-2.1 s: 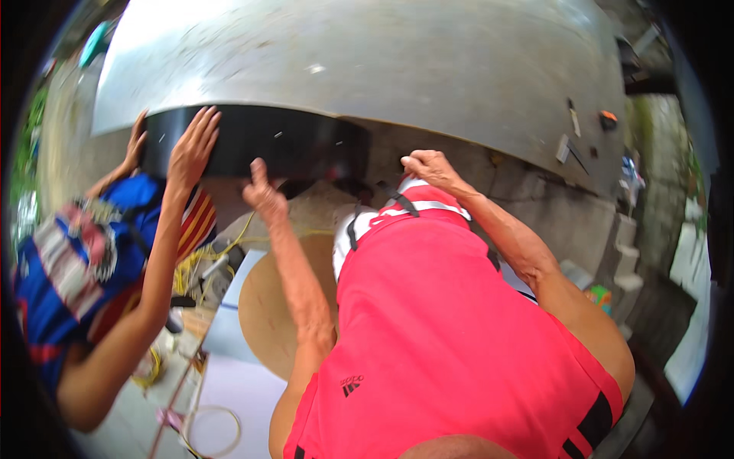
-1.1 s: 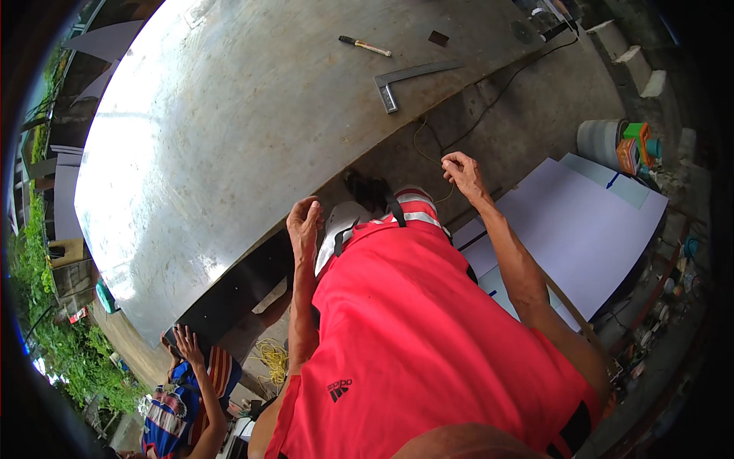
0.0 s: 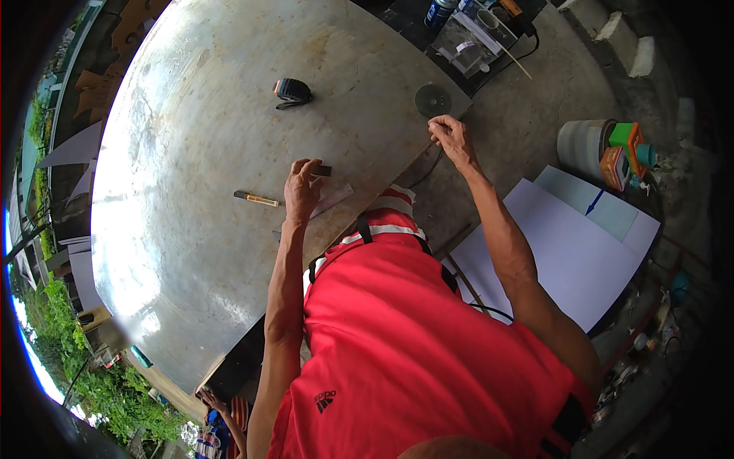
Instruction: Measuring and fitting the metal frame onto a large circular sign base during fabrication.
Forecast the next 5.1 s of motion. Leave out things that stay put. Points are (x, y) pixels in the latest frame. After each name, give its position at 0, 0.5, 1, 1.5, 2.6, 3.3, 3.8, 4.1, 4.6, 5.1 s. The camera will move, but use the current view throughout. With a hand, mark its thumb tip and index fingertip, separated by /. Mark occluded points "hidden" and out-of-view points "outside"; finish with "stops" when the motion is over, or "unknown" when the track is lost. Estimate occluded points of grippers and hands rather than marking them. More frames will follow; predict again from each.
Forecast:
marker pen with black cap: (257, 199) (257, 199) (257, 199) (251, 195) (188, 317) (186, 316) (198, 345) (199, 341) stops
small dark rectangular piece: (322, 170) (317, 190) (271, 243) (268, 356) (201, 336) (198, 341) stops
round black metal sign frame: (239, 361) (239, 361) (239, 361) (239, 361) (239, 361) (239, 361) (221, 358) stops
left hand: (322, 180)/(319, 160) (317, 189)/(313, 188) (276, 241)/(280, 234) (273, 342)/(274, 337) (218, 407)/(217, 412) (218, 397)/(221, 402) (222, 404)/(217, 397) (217, 403)/(211, 396) (214, 404)/(210, 398) (212, 401)/(209, 396)
right hand: (433, 124)/(432, 127) (427, 126)/(428, 125) (300, 186)/(298, 176) (267, 186)/(262, 176) (200, 315)/(200, 311) (193, 312)/(194, 307) (204, 341)/(207, 337) (206, 337)/(207, 333) stops

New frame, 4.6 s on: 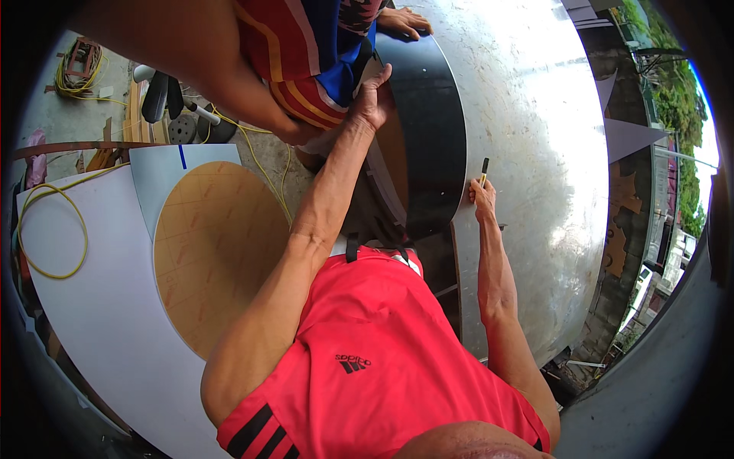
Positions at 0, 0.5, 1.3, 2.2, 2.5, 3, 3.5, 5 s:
marker pen with black cap: (483, 173) (481, 172) (510, 229) (502, 179) (496, 180) (497, 181) (509, 149) (461, 55)
small dark rectangular piece: (502, 226) (502, 226) (498, 228) (484, 175) (481, 176) (481, 177) (491, 147) (442, 80)
round black metal sign frame: (427, 132) (428, 135) (378, 134) (404, 135) (401, 133) (401, 133) (402, 135) (419, 128)
left hand: (389, 64)/(401, 60) (398, 66)/(404, 64) (375, 63)/(380, 63) (393, 80)/(395, 78) (392, 82)/(394, 80) (396, 84)/(391, 81) (398, 85)/(392, 76) (411, 81)/(405, 74)
right hand: (472, 178)/(472, 181) (473, 177)/(472, 183) (497, 230)/(503, 224) (487, 181)/(487, 182) (483, 183)/(482, 181) (483, 182)/(481, 180) (492, 153)/(489, 152) (452, 70)/(448, 69)

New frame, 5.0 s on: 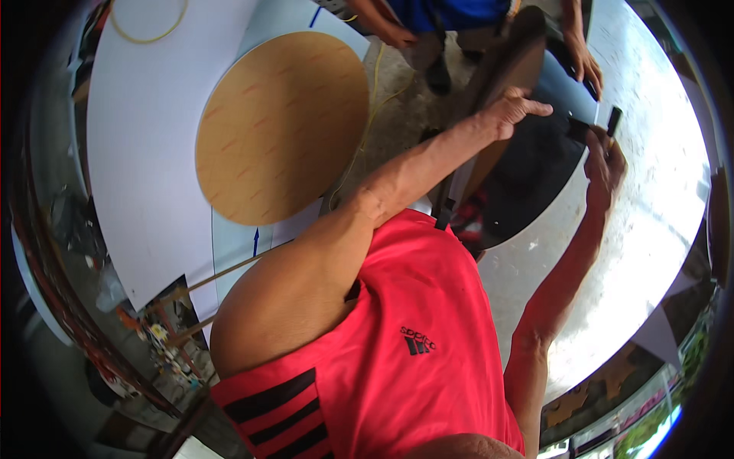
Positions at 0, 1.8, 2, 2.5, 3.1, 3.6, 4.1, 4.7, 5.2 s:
marker pen with black cap: (610, 129) (378, 133) (357, 157) (339, 188) (358, 215) (308, 260) (296, 285) (282, 298) (215, 335)
small dark rectangular piece: (579, 131) hidden hidden (359, 212) (356, 230) (310, 268) (301, 292) (297, 310) (230, 340)
round black metal sign frame: (528, 155) (493, 162) stops
long brown angle bar: (218, 275) (218, 275) (218, 275) (228, 310) (225, 320) (222, 317) (231, 321) (228, 323) (217, 333)
left hand: (553, 109)/(553, 101) (186, 286)/(186, 289) (190, 298)/(190, 300) (209, 319)/(205, 320) (221, 325)/(215, 326) (219, 324)/(216, 325) (225, 328)/(220, 326) (223, 329)/(220, 320) (237, 334)/(233, 331)
right hand: (594, 133)/(590, 130) (393, 162)/(367, 149) (355, 174)/(359, 164) (335, 198)/(337, 189) (355, 225)/(356, 219) (308, 266)/(307, 259) (295, 287)/(293, 284) (283, 305)/(284, 298) (220, 345)/(212, 330)

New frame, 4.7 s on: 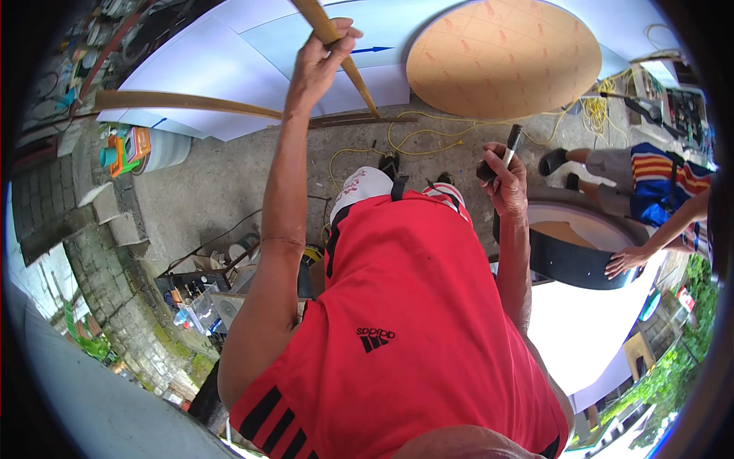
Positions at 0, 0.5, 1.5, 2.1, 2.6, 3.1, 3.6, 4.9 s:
marker pen with black cap: (509, 149) (354, 25) (532, 78) (599, 133) (608, 173) (621, 226) (640, 293) (648, 266)
small dark rectangular piece: (487, 171) (352, 63) (510, 101) (580, 139) (593, 172) (614, 210) hidden hidden
long brown angle bar: (339, 48) (326, 30) (485, 70) (579, 116) (597, 158) stops
long brown angle bar: (189, 102) (189, 102) (244, 70) (461, 111) (540, 234) (541, 210) (486, 111) (238, 90)
left hand: (352, 40)/(354, 31) (316, 73)/(311, 63) (263, 67)/(267, 73) (466, 164)/(451, 137) (526, 241)/(540, 217) (540, 234)/(546, 215) (540, 181)/(533, 165) (280, 70)/(287, 64)
right hand: (490, 150)/(485, 144) (329, 43)/(339, 18) (511, 77)/(511, 77) (590, 125)/(587, 126) (604, 162)/(601, 162) (613, 218)/(608, 216) (631, 294)/(632, 291) (636, 273)/(642, 271)

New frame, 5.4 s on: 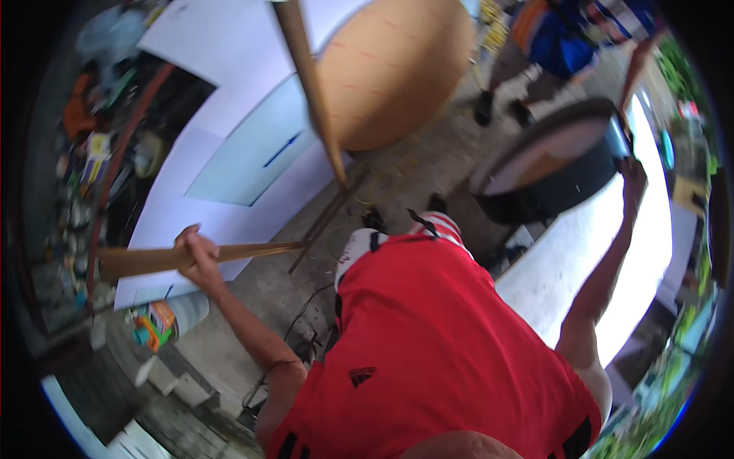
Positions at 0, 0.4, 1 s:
marker pen with black cap: (630, 149) (621, 123) (650, 150)
long brown angle bar: (201, 255) (194, 259) (216, 271)
left hand: (189, 234)/(196, 227) (190, 240)/(195, 233) (161, 269)/(169, 261)
right hand: (625, 158)/(625, 156) (618, 133)/(620, 126) (642, 158)/(642, 154)

